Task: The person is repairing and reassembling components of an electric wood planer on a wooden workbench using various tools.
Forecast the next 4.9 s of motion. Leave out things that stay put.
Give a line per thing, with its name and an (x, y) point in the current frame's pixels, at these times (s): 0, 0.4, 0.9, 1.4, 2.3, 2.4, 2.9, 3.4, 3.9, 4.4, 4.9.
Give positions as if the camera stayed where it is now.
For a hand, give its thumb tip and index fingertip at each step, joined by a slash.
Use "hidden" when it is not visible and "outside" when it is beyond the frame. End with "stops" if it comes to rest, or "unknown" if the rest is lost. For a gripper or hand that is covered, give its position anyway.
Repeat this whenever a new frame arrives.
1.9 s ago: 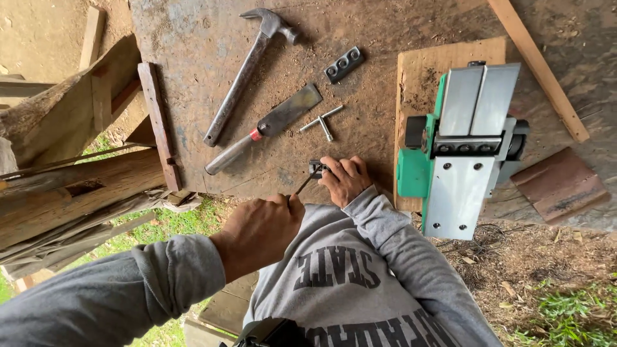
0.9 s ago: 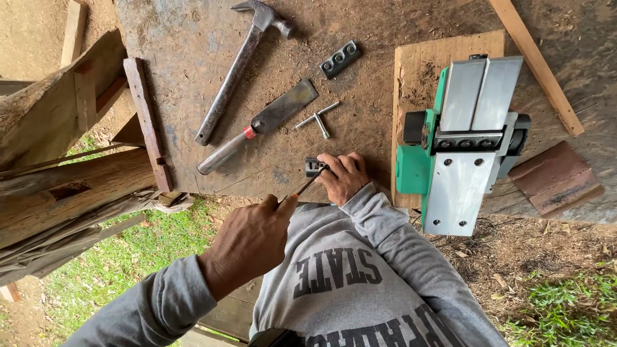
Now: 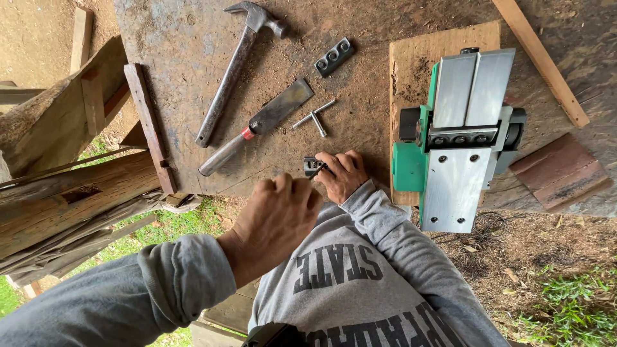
orange and black screwdriver: (301, 188) (296, 186) hidden hidden (217, 108) stops
black blade-setting gauge block: (315, 167) (315, 167) (316, 169) (313, 170) (310, 178) (313, 177) (322, 180) (324, 175) stops
flat metal planer blade: (313, 165) (313, 165) (314, 168) (311, 169) (311, 174) (315, 174) (316, 170) (284, 191) (319, 207) (311, 207) (401, 174)
green and silver electric planer: (460, 143) (460, 143) (460, 143) (460, 143) (460, 143) (460, 143) (460, 143) (460, 143) (410, 159) (418, 158) (422, 153)
left hand: (296, 207)/(292, 197) (283, 209)/(289, 195) (290, 205)/(291, 197) (284, 215)/(286, 204) (302, 189)/(296, 157) (311, 195)/(307, 163) (307, 188)/(305, 171) (285, 192)/(290, 180) (320, 217)/(329, 204) (309, 214)/(317, 209) (381, 186)/(376, 174)
right hand: (322, 176)/(321, 177) (319, 177)/(322, 176) (318, 179)/(322, 178) (315, 180)/(322, 175) (347, 215)/(352, 204) (350, 212)/(354, 201) (332, 172)/(335, 163) (341, 222)/(347, 199) (457, 161)/(468, 129) (472, 153)/(475, 121) (485, 139)/(480, 119)

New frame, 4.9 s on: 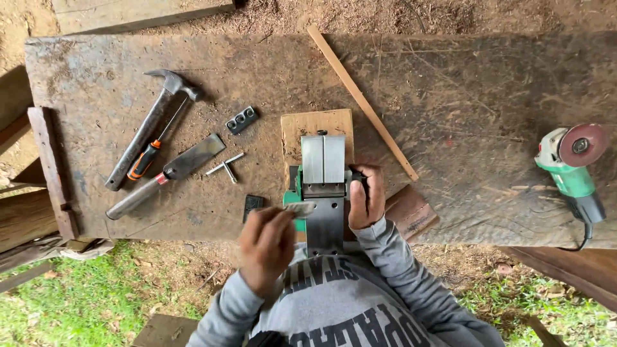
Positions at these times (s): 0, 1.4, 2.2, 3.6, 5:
flat metal planer blade: (299, 208) (328, 188) stops
left hand: (286, 217)/(281, 208) (311, 214)/(324, 187) (312, 220)/(323, 193) (304, 221)/(306, 196) (241, 124)/(236, 119)

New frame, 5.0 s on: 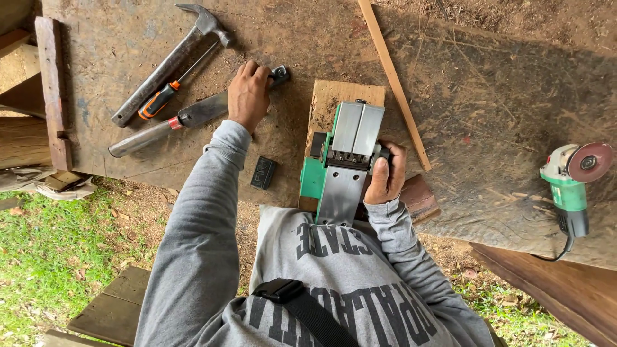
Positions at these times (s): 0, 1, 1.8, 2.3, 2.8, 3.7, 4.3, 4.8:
black clamp plate with three bolts: (274, 76) (354, 164) stops
left hand: (270, 79)/(266, 72) (331, 172)/(343, 161) (337, 176)/(331, 159) (334, 174)/(330, 157) (345, 168)/(344, 157) (355, 170)/(358, 158) (355, 169)/(359, 154) (351, 167)/(358, 156)
right hand: (384, 161)/(385, 146) (389, 161)/(388, 144) (392, 162)/(392, 145) (389, 164)/(390, 148) (387, 162)/(387, 146) (365, 167)/(371, 159) (364, 168)/(375, 154) (365, 169)/(367, 157)

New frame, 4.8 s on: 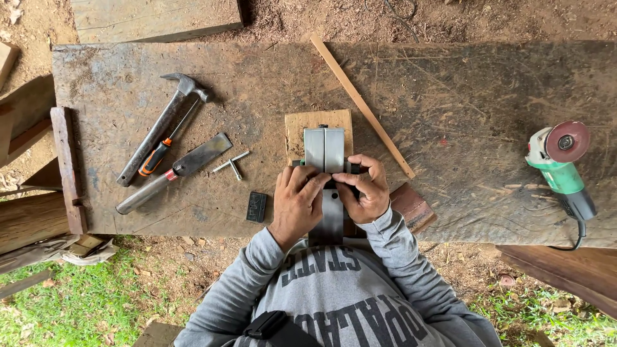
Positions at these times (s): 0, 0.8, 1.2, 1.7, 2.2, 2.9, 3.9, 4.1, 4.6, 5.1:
silver T-handle socket wrench: (231, 162) (231, 162) (231, 162) (231, 162) (231, 162) (231, 162) (244, 168) (245, 168) (237, 174) (346, 177)
left hand: (322, 186)/(326, 175) (317, 186)/(311, 174) (313, 184)/(311, 173) (312, 187)/(315, 171) (311, 185)/(315, 174) (289, 183)/(285, 169) (239, 168)/(232, 168) (244, 170)/(237, 171) (237, 173)/(232, 172) (335, 183)/(336, 175)
right hand: (340, 187)/(338, 175) (340, 182)/(344, 174) (335, 184)/(342, 174) (338, 186)/(339, 173) (337, 181)/(345, 173) (335, 187)/(343, 171) (326, 187)/(333, 167) (322, 180)/(324, 173) (317, 191)/(334, 172) (330, 186)/(341, 167)

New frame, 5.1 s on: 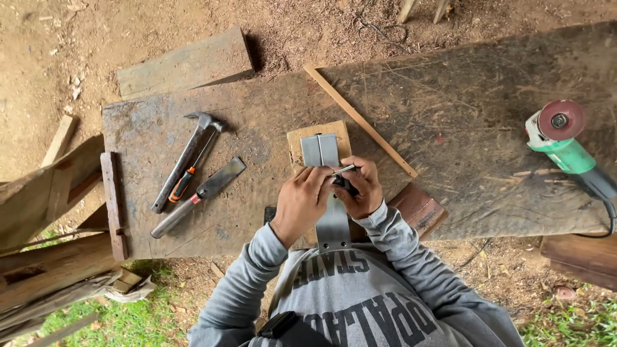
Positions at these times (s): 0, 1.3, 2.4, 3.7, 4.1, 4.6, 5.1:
black clamp plate with three bolts: (335, 181) (318, 192) hidden hidden hidden hidden hidden
silver T-handle socket wrench: (338, 173) (320, 191) (326, 184) (326, 184) (339, 191) (319, 193) (334, 176)
left hand: (331, 181)/(331, 173) (332, 191)/(300, 161) (330, 193)/(299, 165) (352, 192)/(318, 187) (327, 191)/(326, 183) (343, 205)/(317, 192) (330, 197)/(325, 183)
right hand: (332, 188)/(339, 170) (329, 193)/(334, 177) (328, 189)/(341, 177) (332, 179)/(335, 174) (332, 182)/(334, 179) (327, 193)/(329, 180) (331, 183)/(335, 180)

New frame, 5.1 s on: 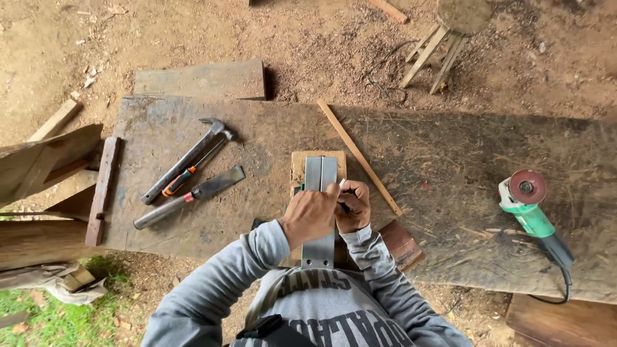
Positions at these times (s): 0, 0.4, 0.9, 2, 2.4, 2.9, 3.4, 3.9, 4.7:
silver T-handle socket wrench: (340, 188) (328, 175) (337, 193) (325, 202) (323, 200) (321, 193) (319, 186) (317, 179) (309, 192)
green and silver electric planer: (319, 211) (323, 201) (326, 200) (316, 212) (315, 210) (316, 208) (316, 204) (318, 200) (316, 199)
left hand: (328, 210)/(327, 196) (328, 188)/(324, 175) (315, 195)/(334, 186) (330, 210)/(323, 194) (316, 201)/(304, 185) (315, 209)/(316, 204) (321, 193)/(302, 188) (312, 195)/(299, 174) (314, 186)/(310, 162)
right hand: (330, 200)/(335, 197) (326, 197)/(337, 180) (326, 196)/(329, 186) (322, 197)/(318, 188) (317, 197)/(317, 188) (320, 192)/(321, 187) (318, 193)/(316, 184) (317, 190)/(319, 181) (315, 189)/(317, 182)

